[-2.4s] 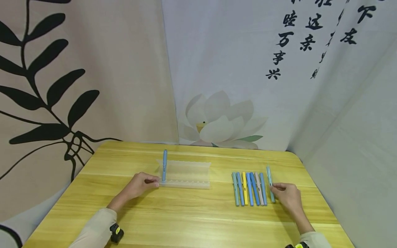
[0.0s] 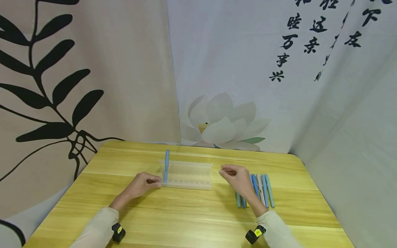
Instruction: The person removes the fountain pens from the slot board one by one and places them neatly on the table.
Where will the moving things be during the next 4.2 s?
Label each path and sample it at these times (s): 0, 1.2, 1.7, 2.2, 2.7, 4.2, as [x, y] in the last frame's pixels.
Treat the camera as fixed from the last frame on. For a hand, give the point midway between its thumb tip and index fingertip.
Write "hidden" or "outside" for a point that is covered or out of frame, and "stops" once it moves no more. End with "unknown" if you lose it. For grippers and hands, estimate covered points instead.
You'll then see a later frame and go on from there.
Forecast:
blue fountain pen: [166, 167] [166, 167] [166, 167] [166, 167] [167, 167] [183, 162]
right hand: [216, 169] [174, 171] [165, 170] [162, 171] [162, 171] [178, 165]

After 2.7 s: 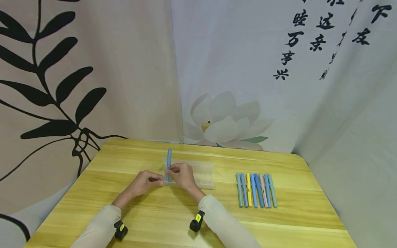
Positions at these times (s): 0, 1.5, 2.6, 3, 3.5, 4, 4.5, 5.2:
blue fountain pen: [169, 165] [186, 161] [215, 162] [228, 163] [240, 167] [256, 170] [269, 177] [280, 186]
right hand: [164, 170] [180, 164] [210, 165] [223, 166] [236, 170] [252, 172] [266, 178] [276, 188]

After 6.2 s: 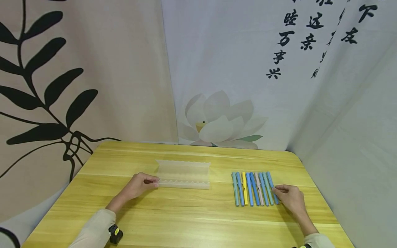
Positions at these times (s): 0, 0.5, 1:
right hand: [270, 188] [266, 180] [248, 177]

